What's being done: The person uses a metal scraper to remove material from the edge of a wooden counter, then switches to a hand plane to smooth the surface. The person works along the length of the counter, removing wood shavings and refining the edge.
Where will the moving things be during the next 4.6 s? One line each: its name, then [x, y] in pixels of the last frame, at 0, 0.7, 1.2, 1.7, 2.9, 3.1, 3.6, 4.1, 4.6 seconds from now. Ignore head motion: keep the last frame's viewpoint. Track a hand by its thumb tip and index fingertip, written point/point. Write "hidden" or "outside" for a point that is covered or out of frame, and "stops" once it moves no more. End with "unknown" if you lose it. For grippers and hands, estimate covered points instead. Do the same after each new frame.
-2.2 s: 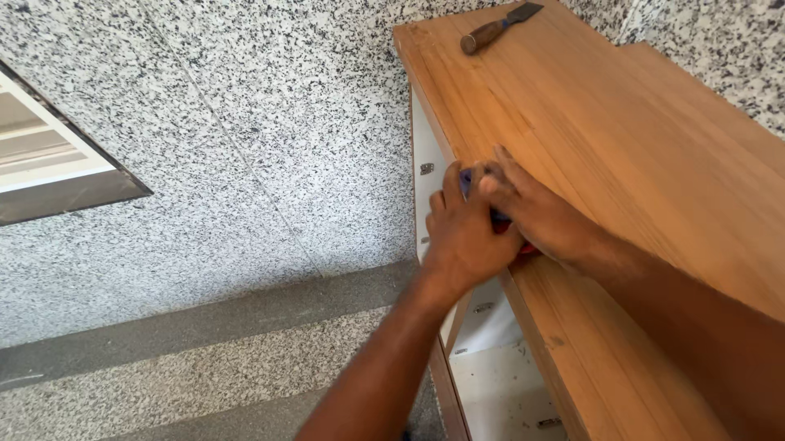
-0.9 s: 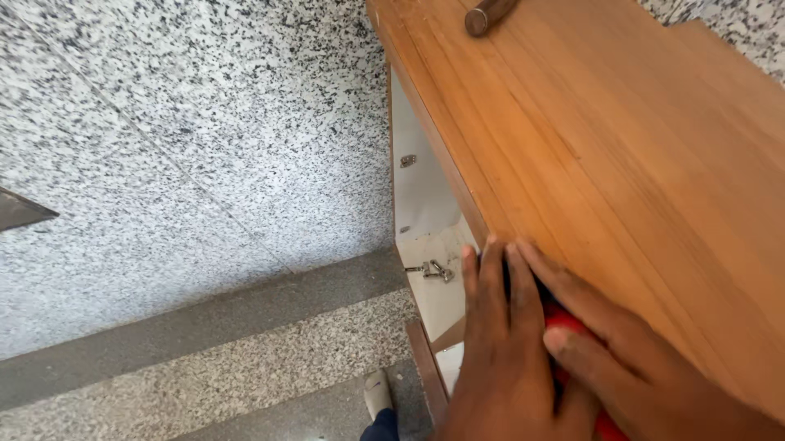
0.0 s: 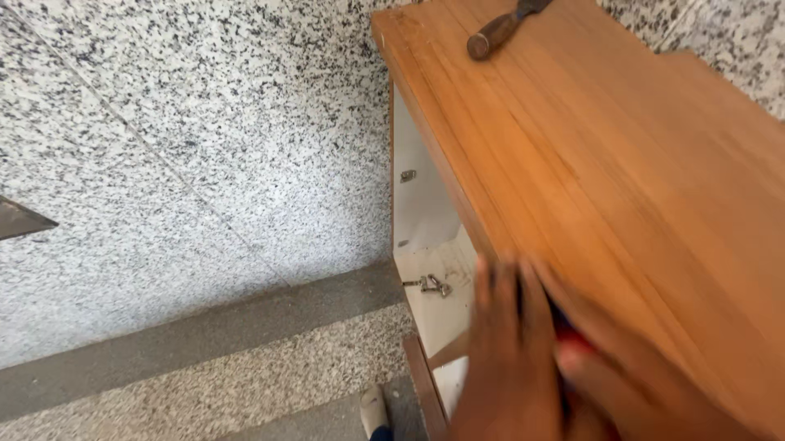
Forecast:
blue and red hand plane: [562, 337] [452, 138] [480, 194] [524, 264] [438, 109] [424, 91] [418, 101] [454, 148] [405, 44]
left hand: [547, 327]/[513, 253] [466, 130]/[447, 77] [490, 184]/[466, 120] [529, 260]/[506, 189] [447, 103]/[423, 60] [431, 85]/[412, 47] [424, 88]/[403, 52] [453, 143]/[420, 84] [412, 33]/outside
right hand: [530, 292]/[515, 269] [439, 110]/[426, 108] [480, 165]/[466, 131] [508, 203]/[494, 159] [429, 85]/[420, 59] [416, 63]/[410, 41] [418, 72]/[412, 49] [437, 106]/[434, 74] [402, 13]/outside

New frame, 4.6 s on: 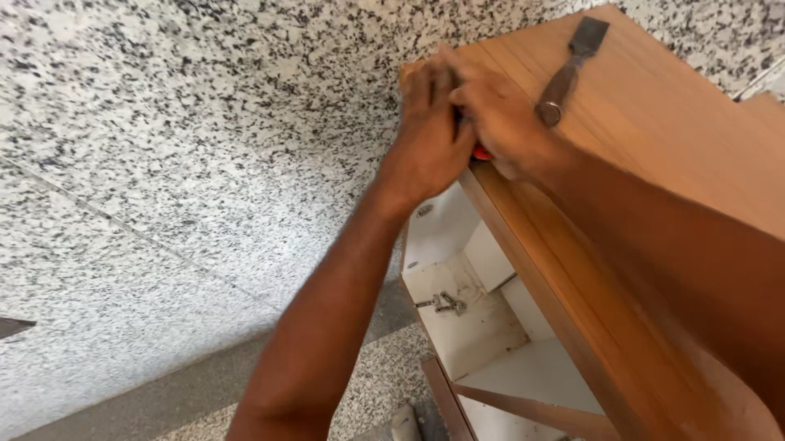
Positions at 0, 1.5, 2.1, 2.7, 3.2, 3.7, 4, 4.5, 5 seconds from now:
blue and red hand plane: [466, 125] [721, 321] outside outside outside outside [674, 417] outside outside
left hand: [478, 116]/[447, 60] [541, 354]/[566, 285] [460, 183]/[481, 145] outside outside [654, 417]/outside [633, 394]/outside [632, 424]/outside outside
right hand: [465, 93]/[445, 53] [754, 304]/[706, 218] outside outside outside outside [654, 429]/outside outside outside

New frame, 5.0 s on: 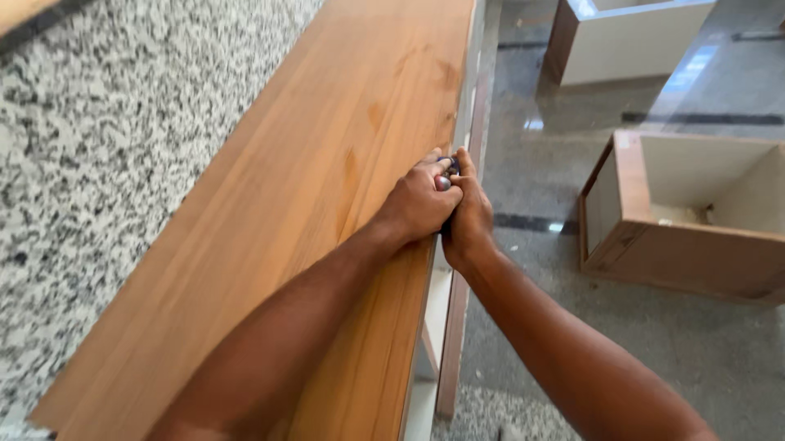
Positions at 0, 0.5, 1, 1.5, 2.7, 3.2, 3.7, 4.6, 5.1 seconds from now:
blue and red hand plane: [446, 181] [438, 194] [426, 295] [454, 111] [454, 146] [461, 52] [439, 187] [438, 203] [460, 74]
left hand: [457, 184]/[448, 154] [450, 201]/[443, 172] [437, 290]/[423, 236] [466, 110]/[452, 95] [467, 140]/[453, 116] [475, 41]/[473, 51] [451, 182]/[442, 144] [448, 201]/[438, 166] [467, 62]/[465, 74]
right hand: [455, 176]/[458, 150] [450, 196]/[457, 166] [442, 275]/[445, 236] [473, 101]/[465, 86] [467, 131]/[468, 112] [482, 38]/[464, 42] [457, 172]/[453, 155] [455, 192]/[451, 173] [477, 62]/[457, 66]

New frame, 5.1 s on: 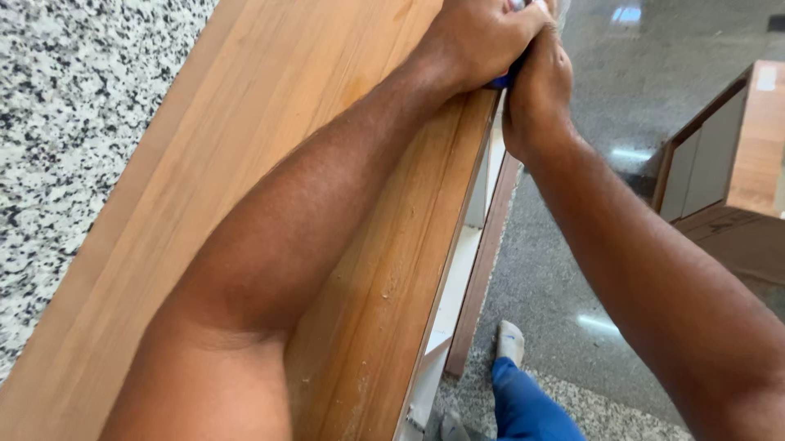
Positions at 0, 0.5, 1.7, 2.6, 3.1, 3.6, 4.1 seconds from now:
blue and red hand plane: [513, 34] [506, 67] [434, 318] [442, 300] [512, 16] [464, 217] outside
left hand: [528, 15]/[520, 37] [536, 25]/[510, 41] [445, 350]/[444, 247] [459, 315]/[461, 219] [528, 8]/outside [483, 243]/[478, 154] outside
right hand: [548, 12]/[511, 10] [463, 350]/[441, 295] [453, 286]/[481, 202] [463, 275]/[476, 200] outside [487, 200]/[504, 135] outside

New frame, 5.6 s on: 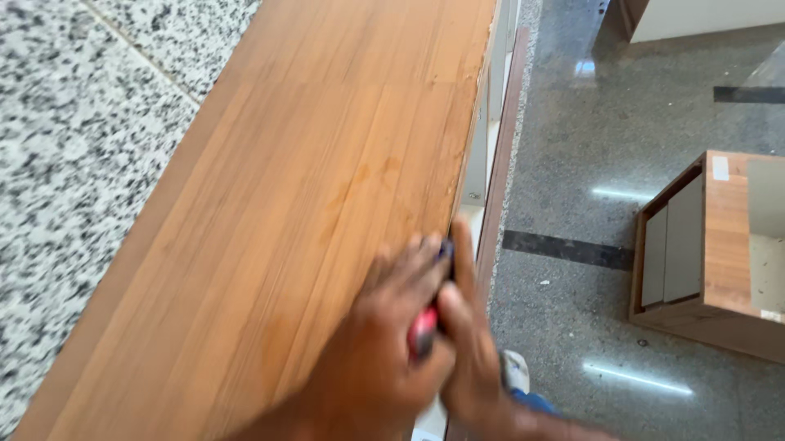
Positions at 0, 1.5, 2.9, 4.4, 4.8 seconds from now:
blue and red hand plane: [430, 309] [485, 62] [471, 119] [452, 200] outside
left hand: [438, 332]/[436, 253] [499, 57]/[486, 64] [493, 108]/[486, 102] [463, 198]/[452, 162] outside/[400, 399]
right hand: [454, 294]/[459, 231] [498, 35]/[499, 8] [496, 100]/[489, 58] [467, 191]/[457, 144] outside/[429, 373]

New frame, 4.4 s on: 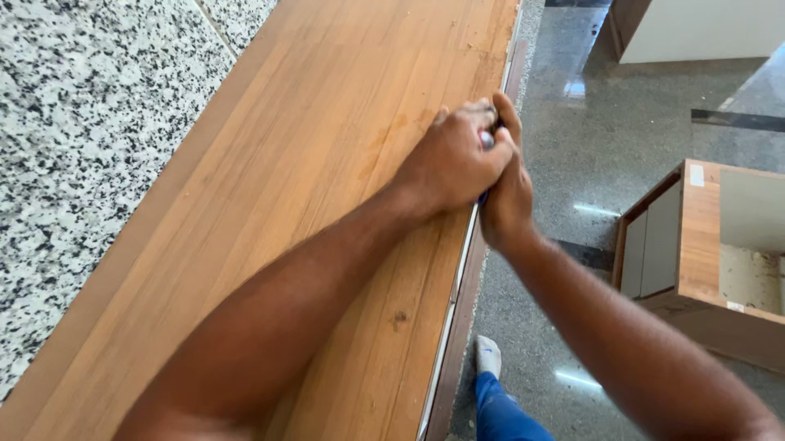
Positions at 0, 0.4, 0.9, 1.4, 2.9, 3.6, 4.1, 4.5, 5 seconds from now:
blue and red hand plane: [489, 143] [432, 368] [498, 105] [477, 193] [495, 148] [479, 162] outside [492, 106] [519, 15]
left hand: [506, 133]/[493, 109] [432, 366]/[439, 305] [510, 103]/[504, 90] [496, 206]/[478, 162] [508, 127]/[514, 106] [503, 137]/[501, 131] outside [506, 95]/[503, 85] [530, 16]/[520, 6]
right hand: [503, 135]/[494, 99] [456, 377]/[462, 290] [520, 101]/[504, 68] [505, 207]/[494, 155] [525, 124]/[467, 112] [512, 154]/[460, 140] outside [510, 77]/[472, 81] outside/[499, 5]

